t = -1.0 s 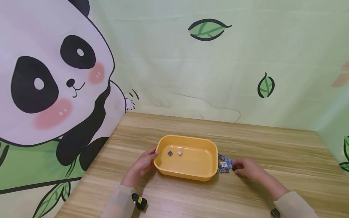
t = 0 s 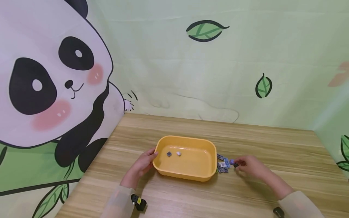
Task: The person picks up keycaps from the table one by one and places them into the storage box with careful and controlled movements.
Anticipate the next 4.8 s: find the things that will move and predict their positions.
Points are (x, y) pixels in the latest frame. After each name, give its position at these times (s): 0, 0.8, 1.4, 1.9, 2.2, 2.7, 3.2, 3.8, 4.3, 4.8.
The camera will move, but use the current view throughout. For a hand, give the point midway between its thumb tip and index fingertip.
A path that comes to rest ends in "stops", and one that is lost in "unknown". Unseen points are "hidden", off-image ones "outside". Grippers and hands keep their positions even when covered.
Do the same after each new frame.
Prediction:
black keycap: (236, 165) (237, 155) (238, 144) (239, 132) (238, 129) (229, 125) (218, 121) (204, 119) (191, 121) (181, 122)
right hand: (228, 161) (230, 152) (230, 142) (232, 131) (230, 128) (222, 125) (212, 121) (199, 119) (188, 121) (178, 123)

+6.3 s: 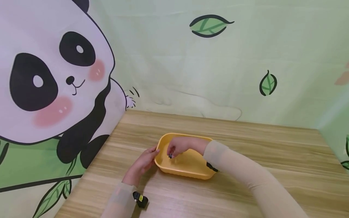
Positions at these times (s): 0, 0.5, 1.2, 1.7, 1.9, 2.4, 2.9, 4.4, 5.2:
right hand: (169, 153) (169, 156) (169, 158) (169, 158) (169, 158) (169, 145) (192, 132) (232, 152) (227, 156)

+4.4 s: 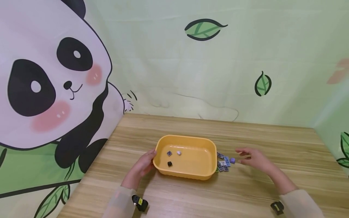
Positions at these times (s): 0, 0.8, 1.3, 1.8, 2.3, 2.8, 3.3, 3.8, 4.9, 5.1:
purple keycap: (232, 160) (232, 160) (232, 160) (233, 159) (234, 150) (233, 142) (226, 134) (214, 129) (188, 125) (185, 128)
right hand: (230, 153) (226, 157) (226, 157) (226, 157) (228, 149) (226, 142) (220, 134) (209, 129) (185, 126) (182, 128)

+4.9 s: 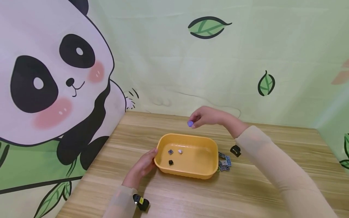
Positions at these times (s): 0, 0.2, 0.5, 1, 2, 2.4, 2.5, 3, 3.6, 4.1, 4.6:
purple keycap: (190, 124) (187, 126) (183, 129) (178, 135) (176, 149) (176, 154) (177, 155) (177, 157) stops
right hand: (187, 125) (184, 127) (181, 129) (176, 135) (174, 148) (175, 152) (175, 153) stops

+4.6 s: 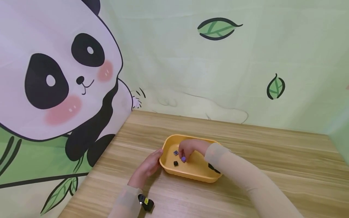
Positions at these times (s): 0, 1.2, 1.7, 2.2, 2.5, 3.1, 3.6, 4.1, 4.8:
right hand: (181, 156) (217, 140) (232, 148) (233, 158) (231, 160) (229, 161) (228, 161) (228, 162) (230, 160)

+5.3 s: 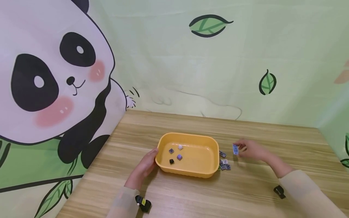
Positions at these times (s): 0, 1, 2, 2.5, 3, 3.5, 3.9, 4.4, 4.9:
long blue keycap: (236, 149) (219, 136) (193, 137) (187, 141) (185, 145) (185, 150) stops
right hand: (228, 147) (213, 135) (189, 135) (184, 139) (183, 143) (183, 148) stops

